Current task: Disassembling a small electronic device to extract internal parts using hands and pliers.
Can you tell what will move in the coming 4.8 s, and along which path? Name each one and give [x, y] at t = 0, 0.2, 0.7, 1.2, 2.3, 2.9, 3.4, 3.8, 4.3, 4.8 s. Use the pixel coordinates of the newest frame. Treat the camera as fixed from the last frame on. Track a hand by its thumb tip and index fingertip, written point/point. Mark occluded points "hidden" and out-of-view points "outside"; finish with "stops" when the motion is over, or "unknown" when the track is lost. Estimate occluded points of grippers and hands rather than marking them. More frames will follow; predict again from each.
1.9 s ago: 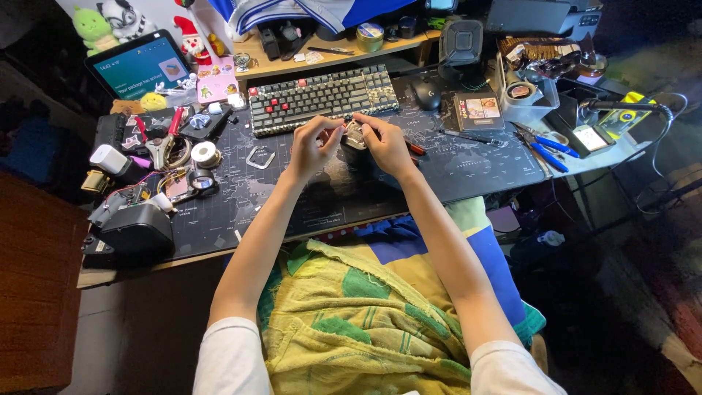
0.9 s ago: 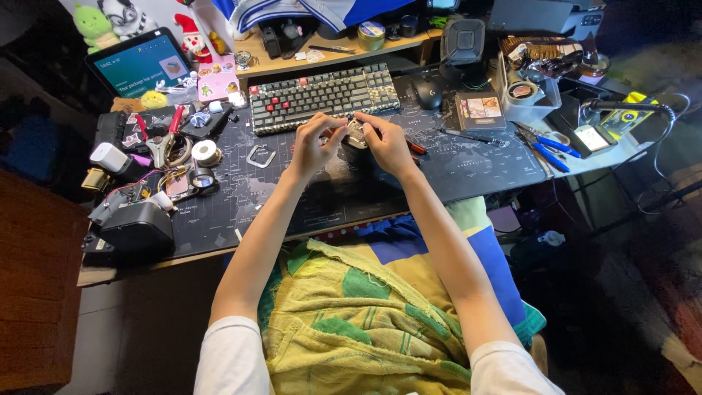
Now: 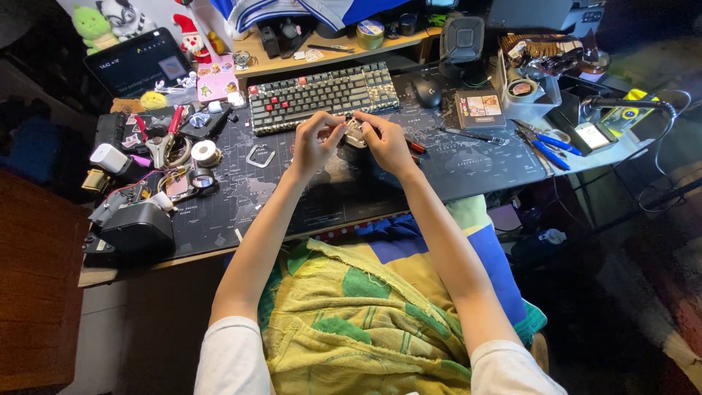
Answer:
left hand: [346, 123]/[345, 121] [345, 122]/[343, 120] [336, 118]/[332, 114] [344, 121]/[339, 118] [346, 123]/[346, 120] [346, 126]/[347, 123] [344, 122]/[349, 116] [350, 128]/[350, 122] [343, 121]/[346, 112] [343, 122]/[349, 118]

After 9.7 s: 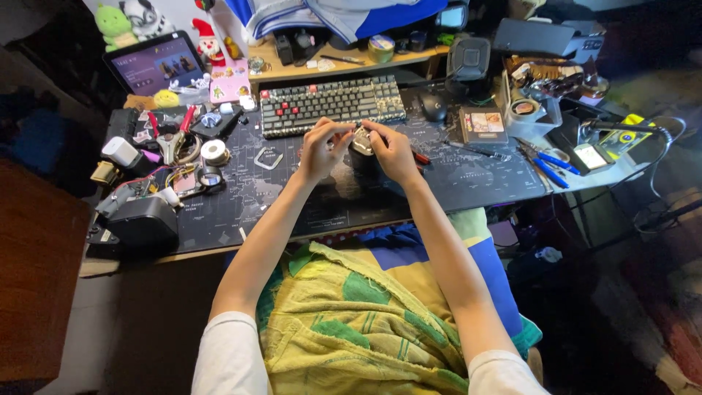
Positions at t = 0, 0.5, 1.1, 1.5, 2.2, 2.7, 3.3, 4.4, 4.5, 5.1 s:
small black electronic device: [363, 148] [364, 148] [363, 147] [363, 147] [363, 147] [363, 147] [363, 147] [344, 133] [340, 132] [326, 124]
left hand: [353, 132]/[355, 126] [348, 126]/[345, 117] [351, 126]/[344, 122] [336, 116]/[328, 114] [198, 92]/[184, 84] [262, 91]/[253, 81] [361, 163]/[356, 114] [363, 156]/[343, 108] [357, 153]/[338, 108] [340, 141]/[322, 102]
right hand: [371, 134]/[359, 121] [373, 132]/[361, 121] [361, 136]/[361, 126] [365, 131]/[364, 130] [271, 155]/[276, 158] [292, 108]/[284, 97] [379, 105]/[373, 104] [372, 116]/[366, 119] [366, 111]/[358, 114] [345, 103]/[342, 104]

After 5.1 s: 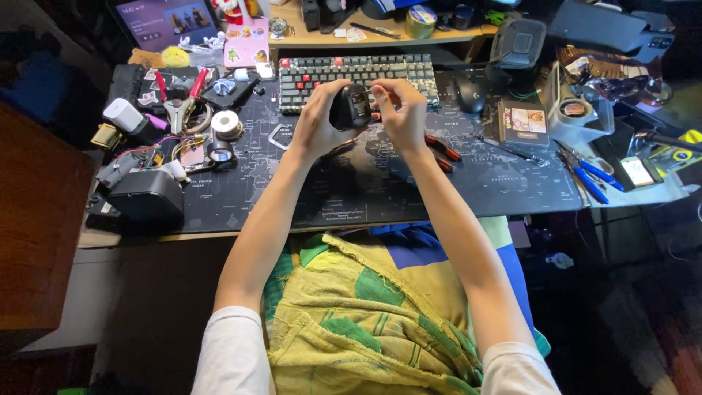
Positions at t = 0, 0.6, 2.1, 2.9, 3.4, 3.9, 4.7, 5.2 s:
small black electronic device: [351, 106] [352, 114] [361, 118] [356, 118] stops
left hand: [364, 126]/[350, 81] [367, 131]/[354, 87] [374, 140]/[363, 93] [368, 133]/[365, 91] [371, 141]/[365, 96] [373, 137]/[367, 98] [352, 134]/[376, 107] [345, 115]/[372, 98]
right hand: [376, 85]/[372, 86] [375, 93]/[372, 98] [377, 94]/[373, 95] [370, 100]/[368, 100] [371, 100]/[368, 100] [371, 100]/[372, 104] [376, 100]/[383, 136] [374, 98]/[375, 133]

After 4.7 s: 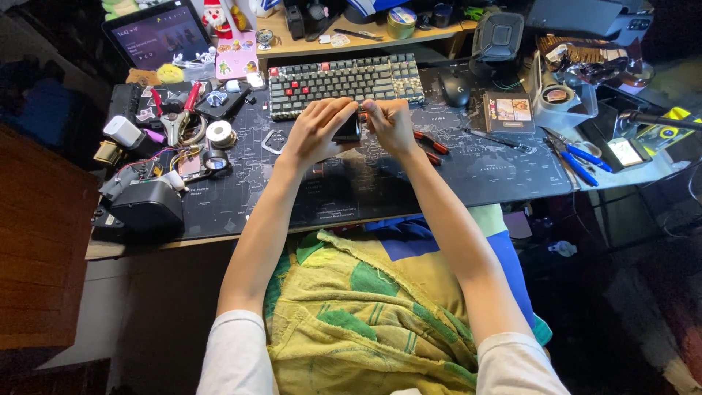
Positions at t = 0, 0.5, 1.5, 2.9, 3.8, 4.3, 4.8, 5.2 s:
small black electronic device: [344, 125] [343, 121] [389, 142] [391, 150] [390, 151] [361, 108] [356, 115] [356, 114]
left hand: [341, 134]/[360, 105] [334, 115]/[357, 97] [400, 157]/[385, 124] [399, 159]/[390, 136] [398, 163]/[388, 138] [377, 127]/[344, 75] [375, 134]/[347, 88] [372, 138]/[356, 85]
right hand: [361, 99]/[371, 134] [358, 96]/[363, 131] [437, 105]/[422, 121] [429, 113]/[417, 137] [426, 113]/[415, 135] [392, 119]/[392, 120] [389, 124]/[389, 126] [383, 131]/[385, 133]

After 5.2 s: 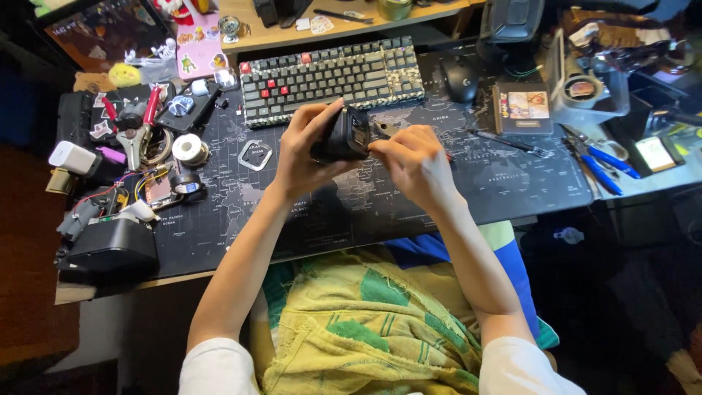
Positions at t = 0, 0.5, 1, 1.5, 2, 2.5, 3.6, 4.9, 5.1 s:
small black electronic device: [342, 134] [328, 122] [314, 114] [317, 121] [316, 116] [323, 124] stops
left hand: [361, 158]/[340, 102] [343, 142]/[321, 97] [328, 117]/[309, 90] [334, 119]/[317, 97] [339, 128]/[309, 90] [339, 121]/[323, 102] [344, 131]/[320, 101] [342, 126]/[320, 99] [347, 130]/[320, 100]
right hand: [374, 148]/[376, 151] [346, 118]/[345, 119] [339, 99]/[337, 96] [342, 103]/[343, 101] [343, 106]/[343, 105] [345, 106]/[345, 105] [348, 106]/[346, 111] [346, 107]/[343, 115] [350, 104]/[348, 116]

